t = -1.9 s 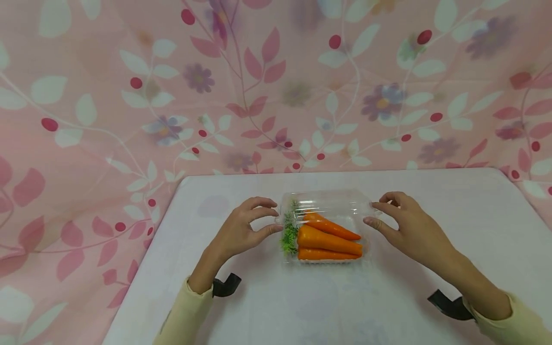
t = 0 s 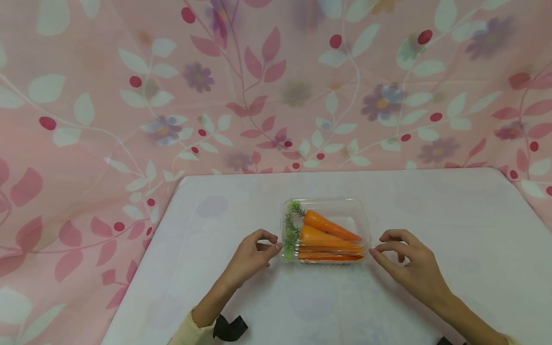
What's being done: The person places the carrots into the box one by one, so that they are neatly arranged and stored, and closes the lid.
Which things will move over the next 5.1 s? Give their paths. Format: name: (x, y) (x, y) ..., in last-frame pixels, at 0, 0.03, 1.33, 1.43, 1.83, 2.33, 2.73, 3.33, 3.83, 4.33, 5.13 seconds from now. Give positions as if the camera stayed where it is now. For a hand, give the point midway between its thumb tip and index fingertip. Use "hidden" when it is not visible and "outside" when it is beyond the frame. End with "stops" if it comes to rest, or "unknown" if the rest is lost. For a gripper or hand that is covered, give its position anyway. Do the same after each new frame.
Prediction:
left hand: (278, 246) (278, 246) (285, 260) (285, 262) (286, 263) (286, 260) (285, 258) (282, 252) (283, 253) (287, 253) (280, 246)

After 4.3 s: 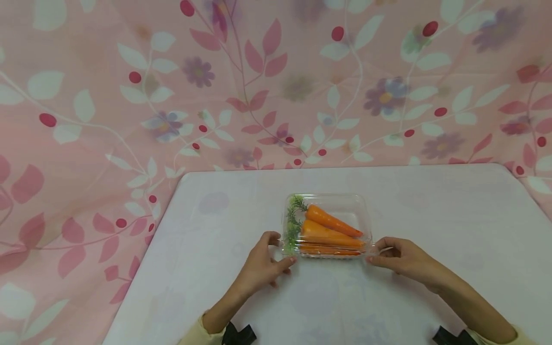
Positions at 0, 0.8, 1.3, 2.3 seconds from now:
left hand: (288, 249) (282, 242) (277, 239) (286, 253)

